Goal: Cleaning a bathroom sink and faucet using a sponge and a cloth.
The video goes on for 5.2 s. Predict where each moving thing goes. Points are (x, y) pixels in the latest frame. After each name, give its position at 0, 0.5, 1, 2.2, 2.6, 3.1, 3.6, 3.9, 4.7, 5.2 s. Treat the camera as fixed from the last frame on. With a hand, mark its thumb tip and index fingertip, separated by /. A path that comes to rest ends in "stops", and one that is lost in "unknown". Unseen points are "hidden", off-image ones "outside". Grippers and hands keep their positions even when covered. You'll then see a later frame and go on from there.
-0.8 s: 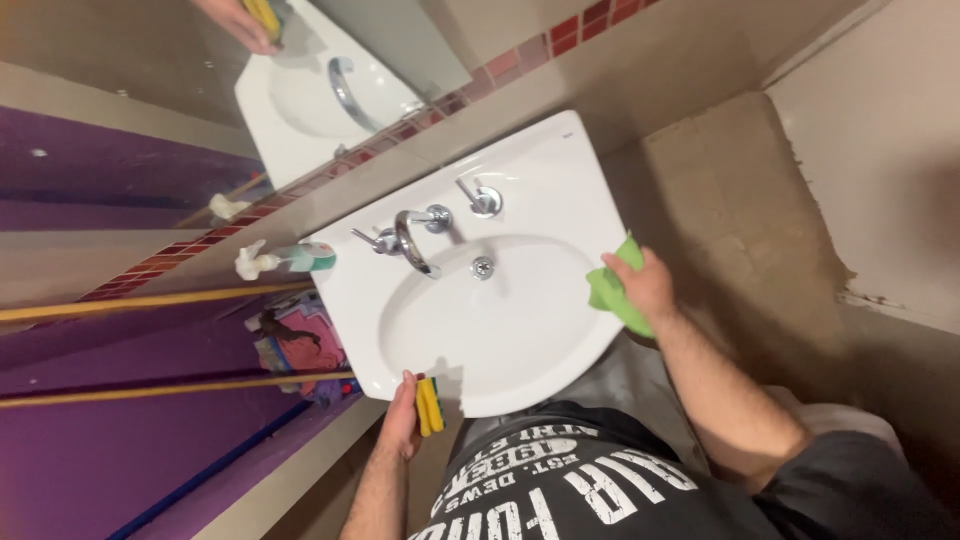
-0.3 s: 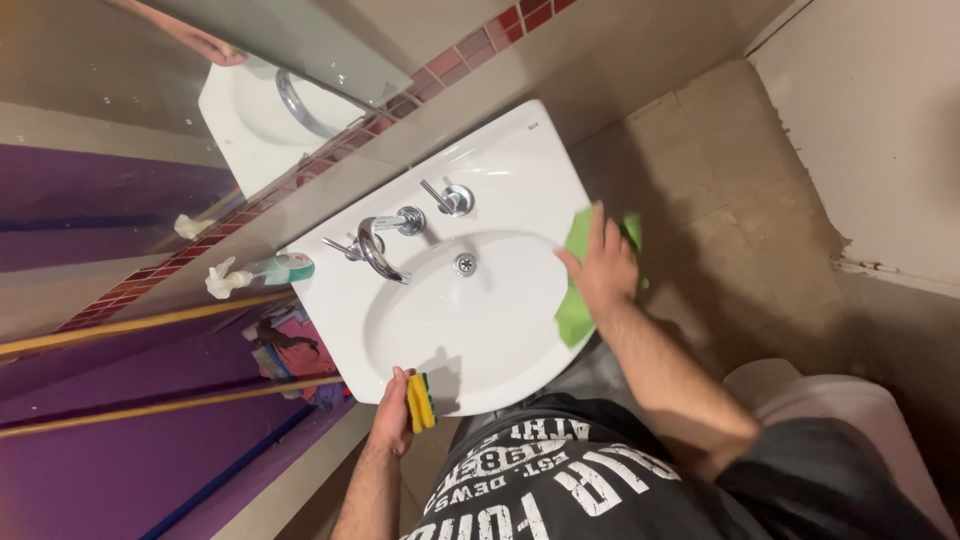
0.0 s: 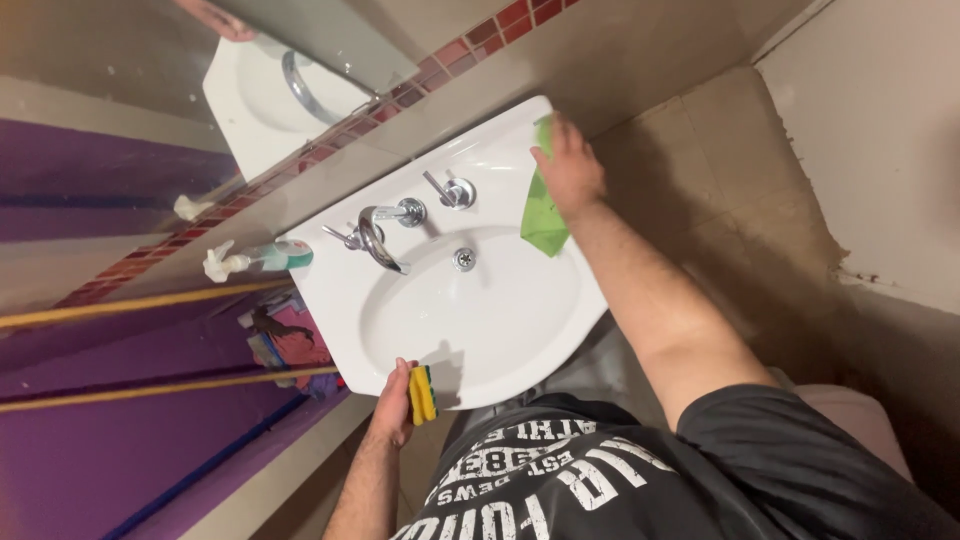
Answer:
yellow and green sponge: (423, 393) (420, 400) (397, 381) (369, 381) (443, 301) (442, 305) (440, 309) (394, 354) (399, 406) (421, 366)
green cloth: (546, 195) (593, 242) (519, 156) (544, 146) (538, 145) (533, 149) (516, 161) (505, 171) (589, 177) (566, 158)
left hand: (397, 358)/(420, 363) (384, 372)/(408, 373) (412, 393)/(373, 371) (350, 374)/(362, 354) (439, 298)/(458, 303) (452, 293)/(474, 289) (449, 317)/(460, 296) (387, 351)/(421, 321) (409, 412)/(394, 413) (435, 367)/(424, 374)
right hand: (533, 160)/(550, 126) (578, 297)/(569, 247) (487, 236)/(470, 163) (514, 215)/(529, 148) (508, 217)/(525, 148) (503, 220)/(515, 148) (490, 227)/(499, 149) (485, 234)/(486, 150) (559, 192)/(586, 178) unknown

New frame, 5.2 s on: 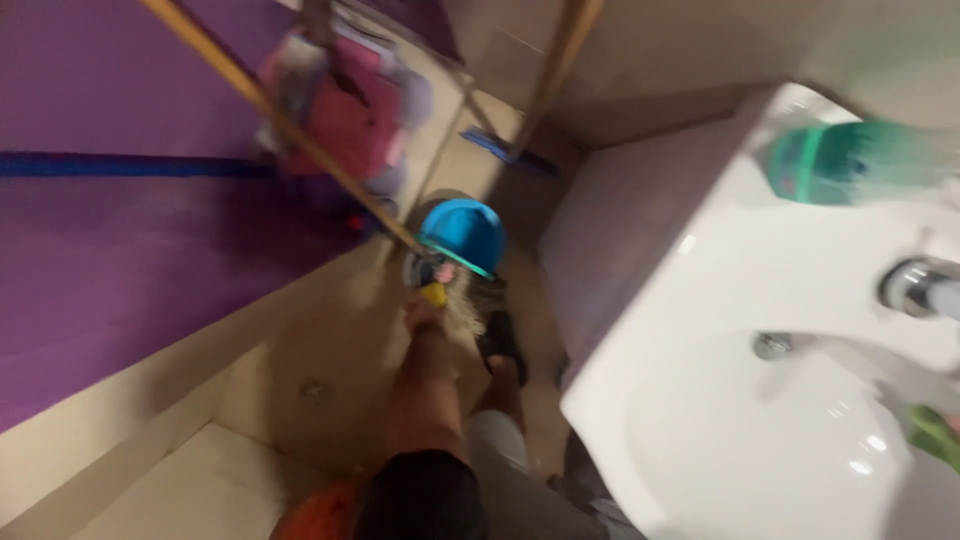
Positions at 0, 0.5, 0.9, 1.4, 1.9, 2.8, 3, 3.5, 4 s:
yellow and green sponge: (434, 294) (435, 321) stops
left hand: (453, 313)/(426, 302) (463, 346)/(457, 343) (498, 451)/(486, 443) (541, 535)/(518, 525) outside outside outside outside outside

